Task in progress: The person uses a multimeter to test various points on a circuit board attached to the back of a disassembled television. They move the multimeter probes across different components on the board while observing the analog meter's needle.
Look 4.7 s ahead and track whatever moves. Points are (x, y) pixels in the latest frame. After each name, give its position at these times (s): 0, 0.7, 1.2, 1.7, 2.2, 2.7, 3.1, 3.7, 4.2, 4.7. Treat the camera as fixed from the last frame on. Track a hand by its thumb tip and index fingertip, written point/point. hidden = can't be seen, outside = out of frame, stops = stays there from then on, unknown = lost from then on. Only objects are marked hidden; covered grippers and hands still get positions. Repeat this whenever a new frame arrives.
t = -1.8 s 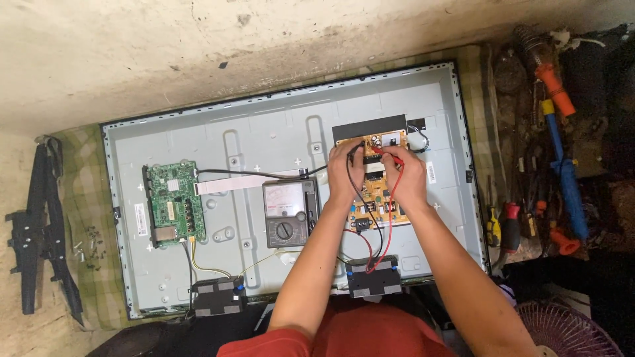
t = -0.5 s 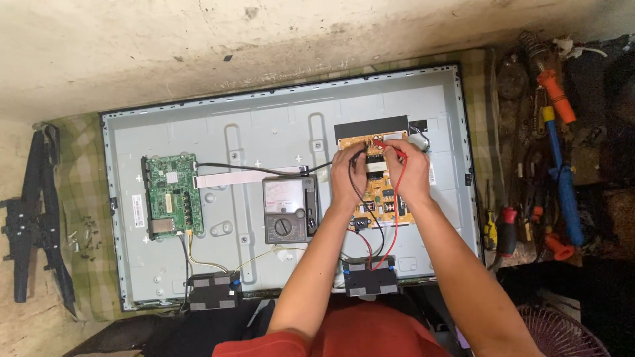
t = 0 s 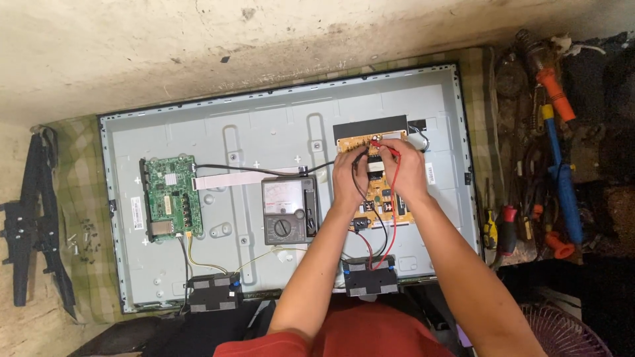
red multimeter probe: (387, 148) (383, 152) (383, 152) (384, 151) (399, 152) (397, 152) (396, 149) (395, 146) stops
right hand: (382, 149)/(378, 144) (379, 153)/(374, 147) (379, 152)/(374, 148) (379, 152)/(376, 146) (391, 153)/(391, 148) (389, 154)/(389, 149) (387, 149)/(387, 144) (387, 146)/(386, 142) stops

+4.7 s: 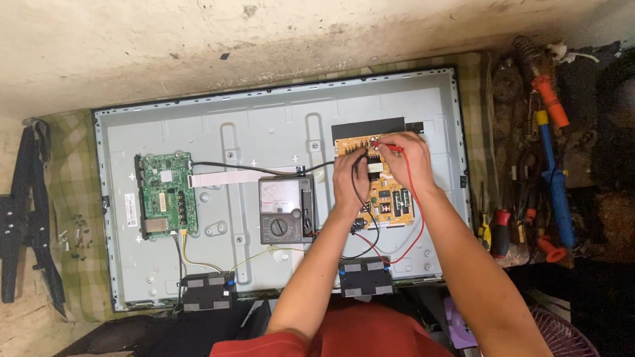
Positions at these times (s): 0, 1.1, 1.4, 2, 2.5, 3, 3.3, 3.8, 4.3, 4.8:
red multimeter probe: (390, 147) (386, 143) (391, 143) (393, 154) (418, 150) (450, 191) (448, 195) (444, 190) stops
black multimeter probe: (360, 157) (364, 158) (362, 157) (363, 151) (359, 152) (327, 227) (295, 237) (285, 219) stops
left hand: (364, 159)/(365, 150) (368, 158)/(370, 150) (368, 156)/(371, 150) (368, 150)/(369, 142) (364, 151)/(368, 142) (333, 225)/(335, 216) (298, 234)/(298, 223) (293, 225)/(292, 213) stops
right hand: (380, 148)/(379, 142) (377, 145)/(374, 140) (383, 145)/(380, 140) (384, 155)/(383, 149) (404, 150)/(402, 144) (444, 187)/(443, 180) (442, 191)/(440, 184) (438, 187)/(439, 178) stops

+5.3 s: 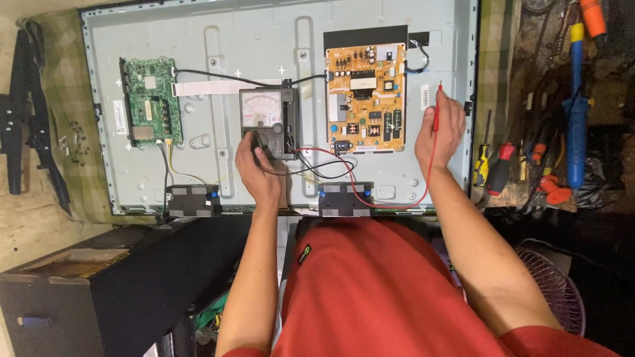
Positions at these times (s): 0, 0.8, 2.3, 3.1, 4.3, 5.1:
black multimeter probe: (254, 145) (259, 148) (266, 145) (262, 141) (269, 138) (269, 140)
left hand: (257, 150)/(249, 134) (261, 151)/(257, 136) (270, 152)/(267, 135) (264, 147)/(261, 132) (273, 150)/(265, 139) (273, 152)/(265, 141)

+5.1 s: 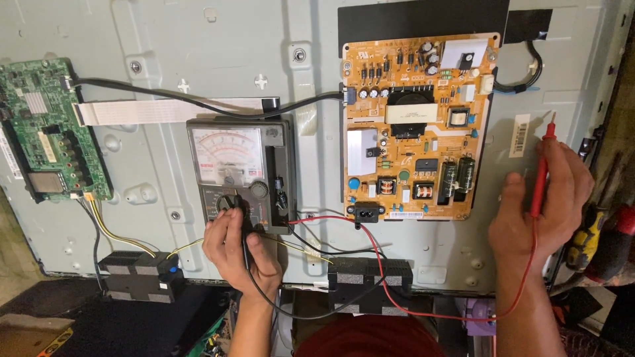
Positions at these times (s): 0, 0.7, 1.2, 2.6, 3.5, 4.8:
red multimeter probe: (542, 169) (546, 177) (547, 177) (544, 191) (564, 202) (566, 199)
black multimeter probe: (244, 215) (244, 216) (244, 216) (244, 217) (273, 249) (362, 253)
left hand: (251, 240)/(237, 214) (251, 239)/(237, 214) (251, 240)/(237, 213) (251, 237)/(237, 214) (277, 271)/(275, 241) (372, 253)/(372, 229)
right hand: (518, 174)/(549, 143) (535, 179)/(551, 149) (537, 183)/(552, 151) (537, 184)/(545, 165) (559, 195)/(562, 175) (563, 183)/(561, 173)

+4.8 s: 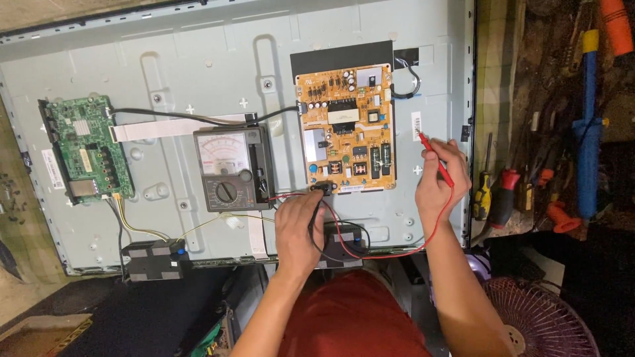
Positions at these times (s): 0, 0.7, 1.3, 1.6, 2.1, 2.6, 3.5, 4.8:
red multimeter probe: (436, 160) (436, 159) (437, 158) (437, 156) (437, 155) (435, 155) (431, 153) (392, 107)
black multimeter probe: (316, 208) (292, 215) (234, 187) (232, 199) (234, 188) (234, 211) (269, 193) (347, 109)
left hand: (323, 208)/(322, 192) (299, 222)/(302, 204) (234, 195)/(220, 193) (231, 203)/(220, 202) (227, 199)/(217, 198) (231, 220)/(241, 200) (274, 196)/(270, 180) (355, 107)/(352, 96)
right hand: (432, 150)/(431, 145) (431, 150)/(431, 146) (433, 149)/(432, 144) (431, 147)/(431, 142) (431, 147)/(431, 141) (429, 147)/(430, 141) (425, 149)/(428, 138) (382, 103)/(379, 94)

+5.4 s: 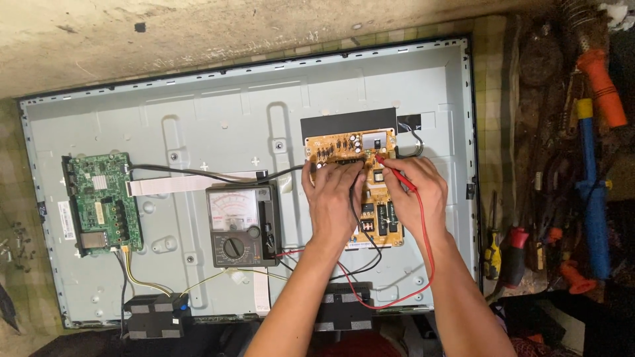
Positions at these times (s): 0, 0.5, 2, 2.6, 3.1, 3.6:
red multimeter probe: (397, 174) (396, 174) (396, 172) (390, 175) (449, 203) hidden
black multimeter probe: (357, 174) (358, 171) (357, 175) (288, 182) (362, 224) (438, 268)
left hand: (365, 174)/(363, 163) (363, 172)/(362, 162) (362, 177)/(360, 165) (297, 183)/(291, 171) (386, 254)/(389, 240) (365, 319)/(391, 294)
right hand: (387, 168)/(383, 163) (387, 170)/(382, 164) (388, 170)/(383, 161) (382, 173)/(379, 163) (442, 205)/(440, 185) (472, 189)/(461, 159)

